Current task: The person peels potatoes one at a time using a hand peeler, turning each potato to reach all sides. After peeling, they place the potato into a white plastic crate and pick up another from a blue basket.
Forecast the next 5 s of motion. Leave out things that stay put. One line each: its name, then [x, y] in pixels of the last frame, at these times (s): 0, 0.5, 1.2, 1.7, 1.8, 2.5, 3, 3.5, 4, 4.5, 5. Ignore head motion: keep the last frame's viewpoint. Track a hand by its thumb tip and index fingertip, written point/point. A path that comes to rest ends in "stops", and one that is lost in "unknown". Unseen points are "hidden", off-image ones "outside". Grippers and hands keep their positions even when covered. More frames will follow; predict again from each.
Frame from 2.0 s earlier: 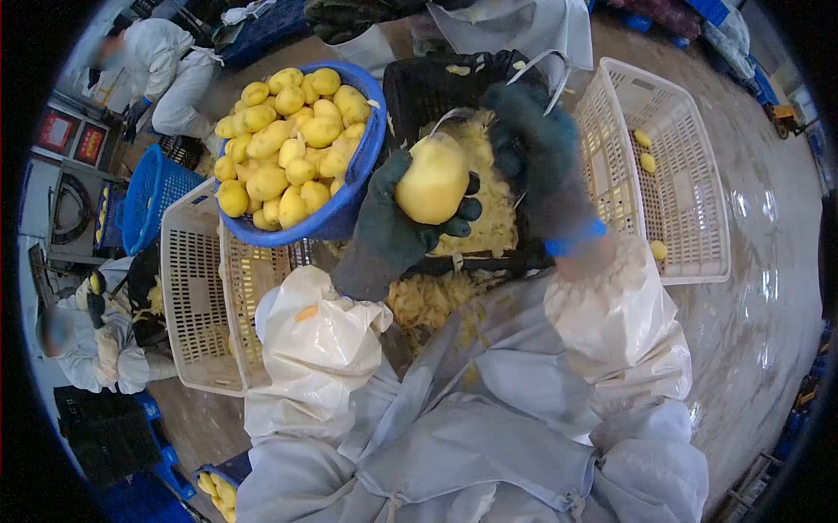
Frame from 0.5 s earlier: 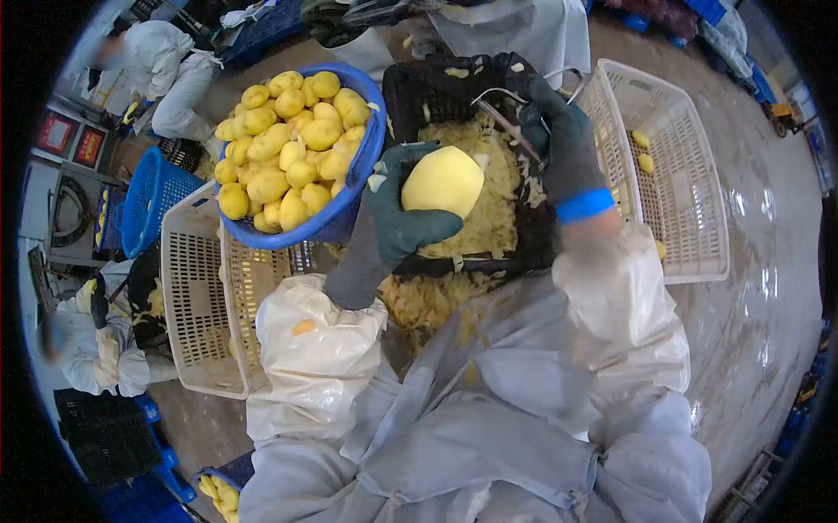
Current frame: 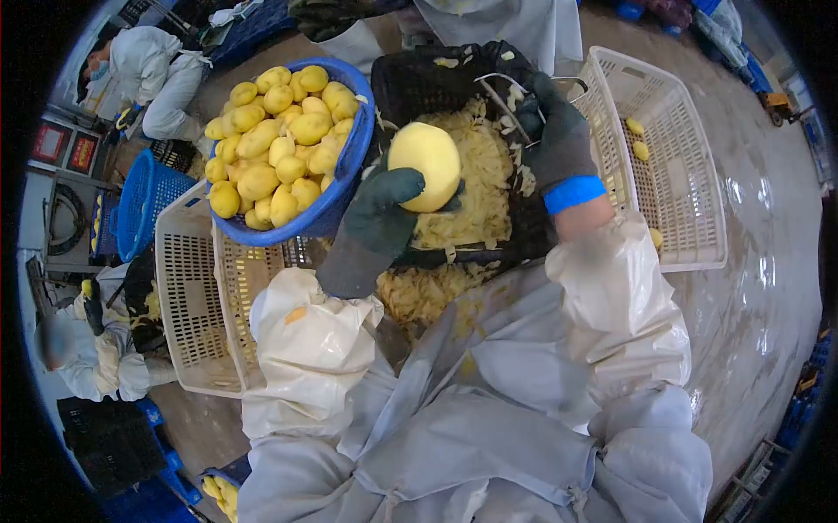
metal hand peeler: [534, 97] [489, 110] [474, 126] [519, 95] [488, 101] [473, 123] [502, 109] [470, 116] [518, 103] [486, 111] [514, 102]
large round yellow potato: [424, 167] [443, 161] [434, 170] [436, 175] [430, 170] [421, 165] [412, 159] [418, 169] [431, 177] stops
left hand: [414, 181]/[436, 148] [463, 196]/[426, 124] [463, 202]/[440, 148] [459, 206]/[430, 145] [449, 199]/[431, 149] [410, 166]/[437, 155] [408, 160]/[425, 145] [424, 175]/[431, 147] [435, 193]/[445, 155] [425, 185]/[445, 162] [395, 163]/[445, 157]
right hand: [532, 81]/[519, 91] [454, 133]/[456, 119] [466, 99]/[469, 115] [509, 65]/[504, 85] [499, 77]/[493, 103] [478, 97]/[470, 106] [508, 101]/[501, 95] [470, 100]/[453, 101] [505, 82]/[494, 86] [494, 76]/[493, 96] [517, 62]/[507, 73]

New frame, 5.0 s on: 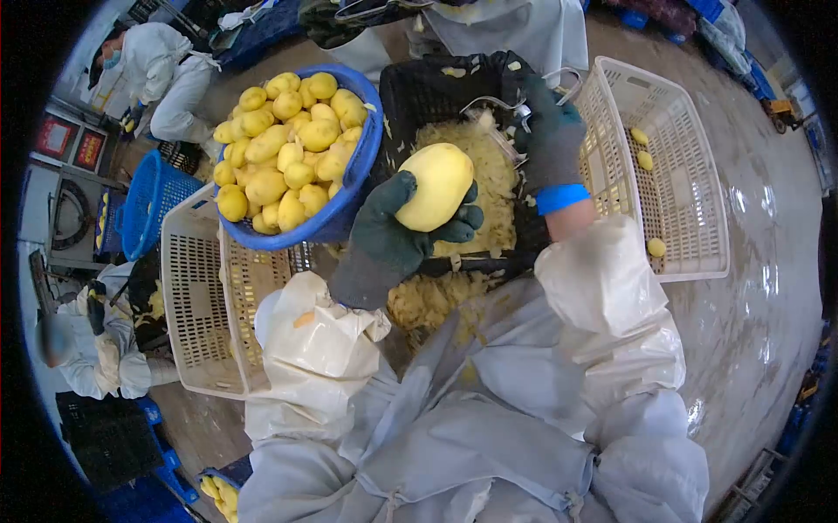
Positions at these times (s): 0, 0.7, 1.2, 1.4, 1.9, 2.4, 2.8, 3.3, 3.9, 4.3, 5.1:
metal hand peeler: [521, 114] [498, 125] [502, 120] [520, 111] [521, 113] [497, 121] [527, 105] [490, 124] [521, 108] [507, 117] [521, 113]
left hand: [405, 172]/[453, 167] [464, 225]/[441, 157] [454, 219]/[443, 158] [424, 192]/[456, 165] [374, 155]/[450, 159] [408, 163]/[444, 154] [432, 180]/[449, 164] [383, 154]/[455, 173] [400, 155]/[449, 161] [399, 159]/[441, 161] [427, 173]/[447, 169]
right hand: [524, 74]/[515, 85] [521, 78]/[515, 97] [520, 76]/[510, 90] [525, 78]/[516, 85] [533, 79]/[520, 94] [507, 85]/[494, 105] [531, 75]/[520, 84] [509, 84]/[497, 99] [530, 76]/[526, 91] [515, 90]/[510, 102] [516, 84]/[505, 96]

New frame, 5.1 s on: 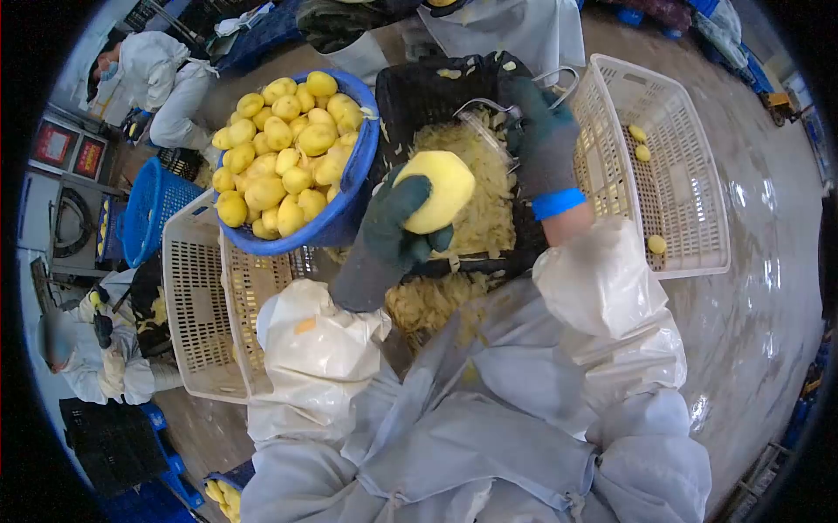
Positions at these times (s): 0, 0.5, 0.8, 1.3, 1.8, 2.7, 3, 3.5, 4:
metal hand peeler: [513, 114] [491, 127] [508, 119] [494, 126] [519, 113] [495, 119] [493, 119] [503, 119] [468, 145]
large round yellow potato: [433, 191] [436, 190] [437, 196] [428, 187] [482, 215] [629, 137] stops
oblong yellow potato: [333, 165] [333, 165] [333, 165] [333, 165] [333, 165] [340, 158] [326, 156] [428, 166] [423, 177]
left hand: [420, 176]/[441, 171] [461, 211]/[422, 165] [454, 202]/[434, 168] [390, 164]/[438, 176] [490, 225]/[487, 201] [345, 178]/[337, 140] [339, 157]/[329, 138] [388, 133]/[433, 138] [416, 186]/[437, 165]
right hand: [508, 85]/[498, 97] [500, 90]/[491, 100] [503, 92]/[492, 102] [506, 91]/[497, 105] [531, 84]/[513, 77] [502, 81]/[489, 98] [495, 87]/[493, 102] [512, 88]/[497, 95] [477, 107]/[471, 117]

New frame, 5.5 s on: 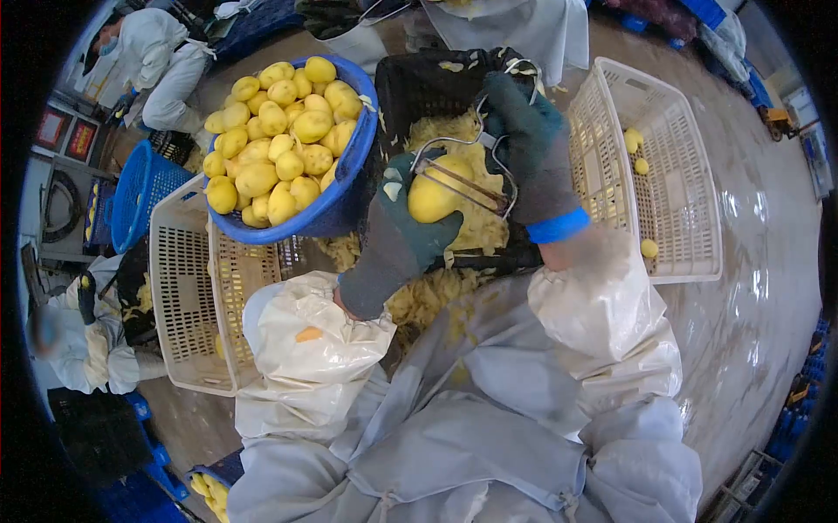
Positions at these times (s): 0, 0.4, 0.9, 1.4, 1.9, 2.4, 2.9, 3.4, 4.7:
metal hand peeler: [486, 141] [516, 116] [507, 119] [459, 134] [529, 103] [467, 151] [465, 133] [461, 157] [526, 118]
oblong yellow potato: [440, 188] [443, 190] [438, 190] [409, 177] [418, 195] [412, 184] [418, 186] [418, 194] [433, 179]
left hand: [453, 214]/[435, 167] [458, 214]/[441, 165] [440, 191]/[457, 171] [442, 204]/[408, 147] [398, 155]/[433, 156] [434, 199]/[428, 159] [441, 209]/[440, 165] [414, 182]/[453, 165] [431, 179]/[450, 162]
right hand: [497, 89]/[499, 89] [536, 70]/[520, 79] [529, 71]/[514, 83] [452, 110]/[456, 112] [507, 86]/[500, 91] [469, 116]/[466, 126] [470, 106]/[462, 112] [455, 124]/[450, 130] [519, 83]/[512, 108]

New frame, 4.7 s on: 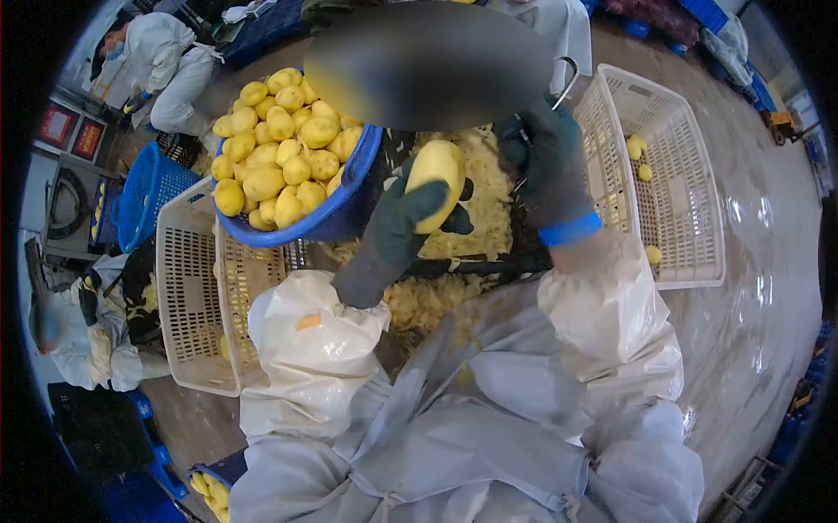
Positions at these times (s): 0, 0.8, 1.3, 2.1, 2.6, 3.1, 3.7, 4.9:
metal hand peeler: [526, 126] [504, 117] [513, 115] [465, 156] [467, 145] [530, 112] [501, 127] [484, 133]
left hand: [435, 184]/[453, 168] [375, 153]/[446, 163] [391, 154]/[446, 159] [384, 155]/[440, 166] [387, 155]/[437, 165] [393, 150]/[446, 172] [440, 181]/[449, 164] [400, 166]/[442, 169]
right hand: [520, 91]/[513, 116] [502, 98]/[494, 104] [514, 88]/[509, 107] [466, 124]/[458, 131] [479, 115]/[481, 135] [521, 88]/[512, 92] [512, 96]/[504, 113] [497, 106]/[491, 121]

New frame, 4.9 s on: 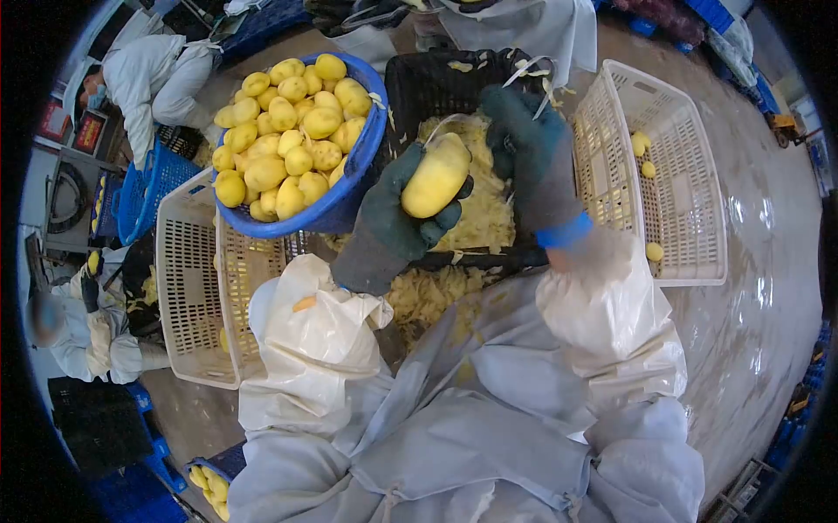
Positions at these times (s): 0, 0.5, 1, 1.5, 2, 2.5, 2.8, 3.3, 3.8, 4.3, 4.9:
metal hand peeler: [491, 123] [518, 109] [493, 122] [541, 103] [536, 106] [481, 146] [498, 119] [515, 104] [504, 115] [509, 109] [498, 122]
oblong yellow potato: [435, 175] [454, 179] [435, 175] [443, 179] [455, 184] [448, 162] [452, 166] [442, 169] [449, 169] [444, 167] [435, 169]
left hand: [405, 154]/[447, 159] [450, 187]/[462, 164] [405, 149]/[453, 159] [421, 160]/[454, 161] [466, 199]/[459, 161] [468, 186]/[442, 126] [467, 191]/[444, 138] [461, 186]/[445, 154] [454, 184]/[451, 164] [432, 164]/[455, 168] [404, 150]/[450, 160]
right hand: [504, 96]/[498, 111] [533, 79]/[525, 97] [500, 95]/[500, 113] [543, 79]/[533, 97] [531, 81]/[525, 99] [465, 153]/[465, 141] [479, 118]/[477, 121] [508, 87]/[506, 94] [506, 88]/[505, 106] [529, 83]/[518, 93] [527, 83]/[518, 97]

